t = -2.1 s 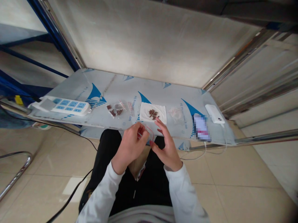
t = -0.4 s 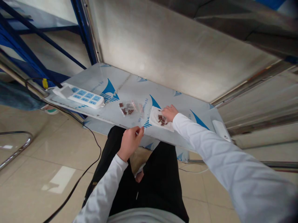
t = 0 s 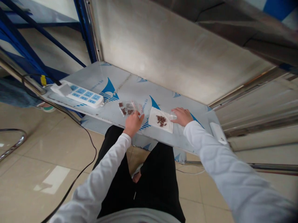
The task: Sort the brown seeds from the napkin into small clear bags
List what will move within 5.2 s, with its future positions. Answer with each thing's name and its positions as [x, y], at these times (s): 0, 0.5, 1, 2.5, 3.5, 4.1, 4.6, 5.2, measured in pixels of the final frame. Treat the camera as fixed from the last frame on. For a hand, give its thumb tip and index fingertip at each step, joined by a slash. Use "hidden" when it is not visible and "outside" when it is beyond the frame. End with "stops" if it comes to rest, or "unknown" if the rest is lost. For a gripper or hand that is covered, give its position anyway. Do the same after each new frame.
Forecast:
small clear zip bag: hidden hidden hidden [159, 146] [167, 118] [164, 119] [186, 118] hidden
left hand: [143, 116]/[139, 116] [141, 114]/[138, 113] [141, 111]/[138, 112] [156, 145]/[157, 147] [148, 133]/[143, 141] [142, 133]/[137, 141] [140, 135]/[136, 142] [141, 137]/[137, 143]
right hand: [171, 120]/[171, 113] [179, 118]/[187, 112] [182, 141]/[179, 138] [155, 159]/[160, 133] [165, 122]/[166, 116] [168, 120]/[164, 116] [181, 118]/[187, 111] [179, 121]/[185, 118]

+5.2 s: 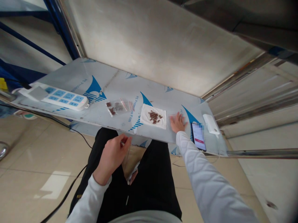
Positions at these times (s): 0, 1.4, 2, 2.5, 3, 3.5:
small clear zip bag: hidden hidden [140, 129] [146, 137] [152, 144] [152, 144]
left hand: [131, 138]/[127, 146] [125, 106]/[121, 106] [147, 122]/[145, 124] [147, 136]/[144, 139] [148, 136]/[148, 144] [149, 141]/[144, 146]
right hand: [172, 116]/[178, 112] [157, 120]/[154, 119] [144, 123]/[140, 122] [153, 132]/[149, 136] [146, 157]/[151, 131] [152, 157]/[150, 133]

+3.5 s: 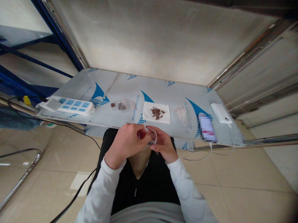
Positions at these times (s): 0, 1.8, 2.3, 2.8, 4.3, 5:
small clear zip bag: [150, 138] [160, 110] [179, 112] hidden hidden hidden
small clear zip bag: hidden hidden hidden hidden [144, 121] [151, 134]
left hand: [147, 135]/[144, 140] [135, 107]/[129, 107] [137, 107]/[133, 107] [131, 107]/[130, 108] [142, 117]/[141, 120] [147, 126]/[145, 137]
right hand: [151, 149]/[148, 128] [163, 111]/[159, 107] [176, 111]/[181, 105] [177, 111]/[179, 107] [148, 115]/[147, 117] [149, 146]/[149, 123]

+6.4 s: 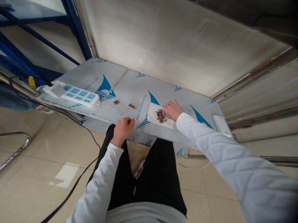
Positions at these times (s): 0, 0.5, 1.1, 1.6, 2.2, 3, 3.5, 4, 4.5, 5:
small clear zip bag: [165, 113] [187, 118] hidden hidden hidden hidden hidden hidden hidden hidden
small clear zip bag: [135, 103] [135, 103] [138, 104] [152, 122] [156, 136] [158, 142] [168, 130] [166, 112] [166, 112] [188, 119]
left hand: [134, 120]/[133, 126] [138, 111]/[137, 109] [139, 106]/[138, 107] [152, 119]/[154, 117] [158, 131]/[155, 133] [153, 140]/[153, 143] [145, 130]/[144, 137] [131, 124]/[130, 127] [127, 111]/[127, 110] [122, 110]/[121, 110]
right hand: [168, 114]/[164, 109] [183, 121]/[193, 112] [190, 131]/[193, 124] [158, 115]/[154, 113] [158, 136]/[157, 127] [152, 158]/[159, 128] [163, 126]/[164, 119] [166, 111]/[165, 112] [168, 111]/[166, 110] [184, 119]/[193, 110]

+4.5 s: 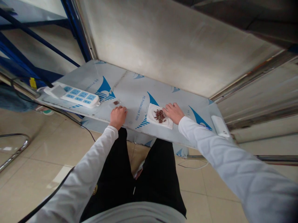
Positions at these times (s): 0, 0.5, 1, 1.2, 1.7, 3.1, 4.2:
small clear zip bag: [165, 112] [187, 120] hidden hidden hidden hidden hidden
small clear zip bag: [117, 104] [118, 105] [140, 121] [148, 127] [162, 138] [161, 145] [163, 114]
left hand: [127, 111]/[126, 111] [122, 110]/[121, 111] [141, 114]/[138, 113] [150, 119]/[147, 120] [160, 129]/[158, 130] [154, 132]/[151, 140] [141, 126]/[140, 134]
right hand: [167, 111]/[165, 111] [183, 119]/[191, 111] [179, 121]/[184, 116] [182, 119]/[189, 111] [160, 132]/[156, 129] [154, 149]/[157, 133] [165, 114]/[162, 109]

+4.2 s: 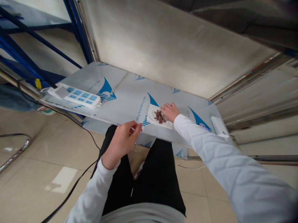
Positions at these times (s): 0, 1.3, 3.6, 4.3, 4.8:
bunch of empty clear bags: hidden hidden [181, 121] [179, 119] [171, 116]
left hand: [142, 125]/[141, 133] [150, 138]/[146, 144] [154, 138]/[149, 145] [159, 135]/[153, 141] [176, 116]/[170, 114]

